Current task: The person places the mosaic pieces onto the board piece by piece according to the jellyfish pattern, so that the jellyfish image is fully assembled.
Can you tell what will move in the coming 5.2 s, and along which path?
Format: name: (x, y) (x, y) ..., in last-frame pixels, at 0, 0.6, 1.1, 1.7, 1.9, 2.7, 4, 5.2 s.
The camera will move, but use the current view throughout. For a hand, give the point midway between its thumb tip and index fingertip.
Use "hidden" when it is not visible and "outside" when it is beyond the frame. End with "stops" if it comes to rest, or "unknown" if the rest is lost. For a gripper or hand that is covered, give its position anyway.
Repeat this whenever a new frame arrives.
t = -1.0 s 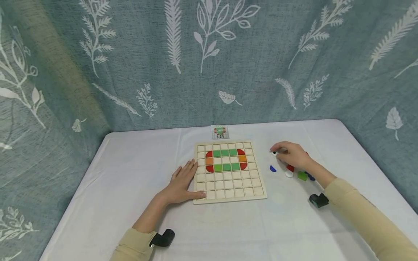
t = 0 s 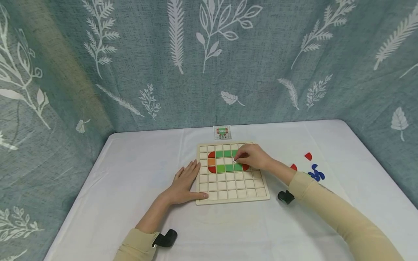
round white eye piece: hidden hidden (288, 174) (286, 167) (285, 168) (220, 161) stops
green square piece: (306, 177) (306, 177) (306, 177) (306, 177) (306, 177) (306, 177) (306, 176) (235, 177)
right hand: (227, 159) (270, 168) (277, 174) (275, 167) (272, 167) (211, 162) (296, 175) (228, 177)

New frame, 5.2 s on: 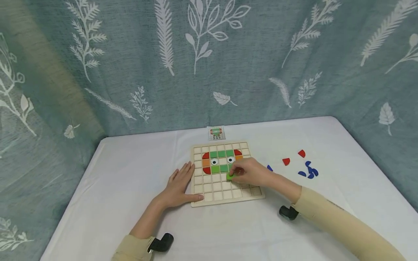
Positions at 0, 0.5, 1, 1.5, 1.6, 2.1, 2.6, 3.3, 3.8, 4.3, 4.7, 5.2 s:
red quarter-circle piece: (286, 161) (286, 161) (284, 161) (281, 162) (280, 162) (243, 172) (232, 175) stops
red quarter-circle piece: (302, 153) (302, 153) (302, 153) (302, 153) (302, 153) (302, 153) (302, 153) (302, 153) (302, 153) (304, 154) (289, 155) (286, 158)
right hand: (223, 177) (217, 178) (264, 158) (268, 161) (267, 161) (232, 172) (224, 176) (221, 175) (252, 160) (291, 153) (278, 156) (274, 158)

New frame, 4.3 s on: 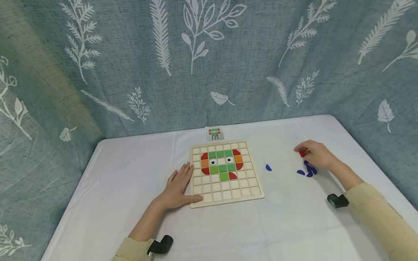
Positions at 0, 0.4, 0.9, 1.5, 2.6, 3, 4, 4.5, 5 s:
red quarter-circle piece: (302, 153) (288, 155) (285, 157) (266, 159) (215, 178) stops
blue semicircle piece: (268, 167) (268, 167) (268, 167) (268, 167) (268, 167) (268, 167) (266, 169) (266, 169) (248, 176)
right hand: (289, 152) (276, 155) (273, 158) (257, 160) (207, 177) (217, 170) (254, 168) (254, 171) (238, 176)

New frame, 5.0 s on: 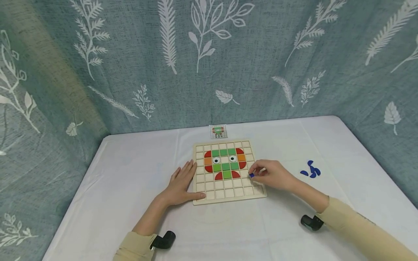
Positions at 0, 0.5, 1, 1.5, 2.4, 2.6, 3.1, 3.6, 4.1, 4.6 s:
blue semicircle piece: (251, 175) (239, 182) stops
blue semicircle piece: (304, 173) (304, 173) (304, 173) (299, 172) (293, 172) (292, 172) (245, 189) (239, 190) stops
right hand: (242, 175) (228, 183) (228, 183) (264, 174) (280, 172) (278, 173) (235, 189) (229, 190) (272, 166) (288, 161)

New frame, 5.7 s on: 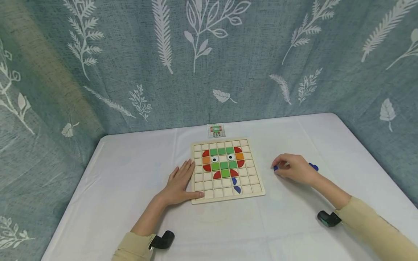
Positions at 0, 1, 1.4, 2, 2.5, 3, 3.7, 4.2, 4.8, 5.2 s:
blue semicircle piece: (276, 168) (226, 182) stops
blue semicircle piece: (309, 176) (309, 176) (307, 175) (304, 174) (249, 183) (229, 190) stops
blue semicircle piece: (311, 165) (311, 165) (311, 165) (311, 165) (311, 165) (311, 165) (311, 165) (304, 165) (244, 172) (219, 181)
right hand: (262, 169) (222, 179) (279, 171) (289, 173) (239, 184) (218, 190) (291, 164) (289, 165) (232, 172) (207, 182)

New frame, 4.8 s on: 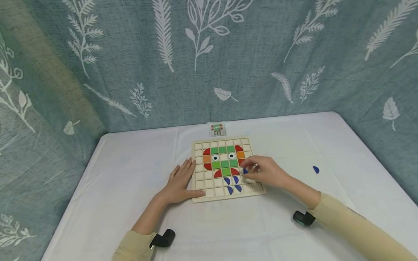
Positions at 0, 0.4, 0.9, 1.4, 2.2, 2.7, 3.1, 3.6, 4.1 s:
blue semicircle piece: (246, 171) (220, 180) stops
blue semicircle piece: (316, 170) (316, 170) (316, 170) (313, 169) (308, 168) (231, 185) (221, 190) stops
right hand: (233, 171) (208, 181) (209, 180) (276, 167) (292, 167) (222, 184) (210, 190) (225, 165) (272, 130)

